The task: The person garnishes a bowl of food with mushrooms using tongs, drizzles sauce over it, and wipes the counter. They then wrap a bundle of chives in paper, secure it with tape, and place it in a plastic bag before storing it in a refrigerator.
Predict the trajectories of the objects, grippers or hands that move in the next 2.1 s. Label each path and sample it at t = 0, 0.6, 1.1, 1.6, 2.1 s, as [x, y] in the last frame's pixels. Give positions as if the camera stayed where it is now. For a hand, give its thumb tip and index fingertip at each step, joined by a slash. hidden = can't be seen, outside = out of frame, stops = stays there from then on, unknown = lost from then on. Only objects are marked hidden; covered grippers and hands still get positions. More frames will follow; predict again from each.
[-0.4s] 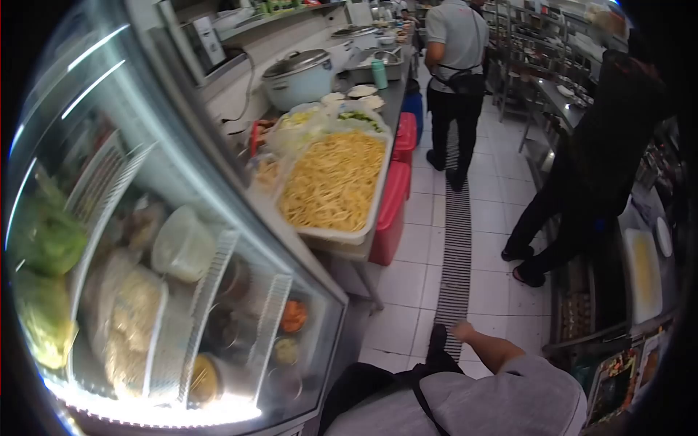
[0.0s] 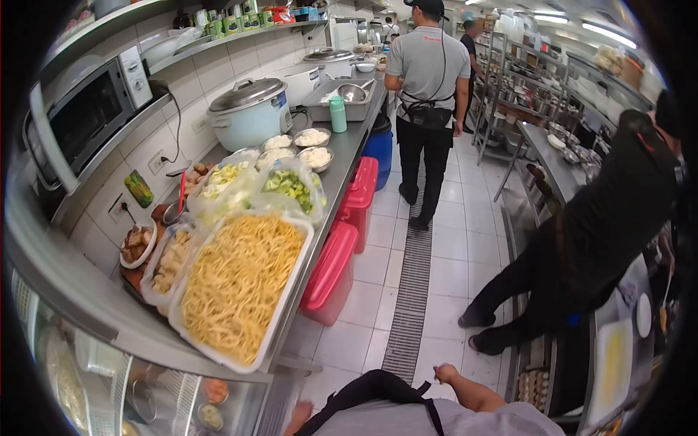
left hand: [313, 397]/[309, 394] [412, 199]/[409, 199] [391, 200]/[387, 204] [403, 140]/[401, 144] [415, 86]/[415, 86]
right hand: [433, 374]/[436, 375] [468, 253]/[468, 256] [468, 183]/[468, 186] [459, 152]/[461, 155] [467, 140]/[469, 141]

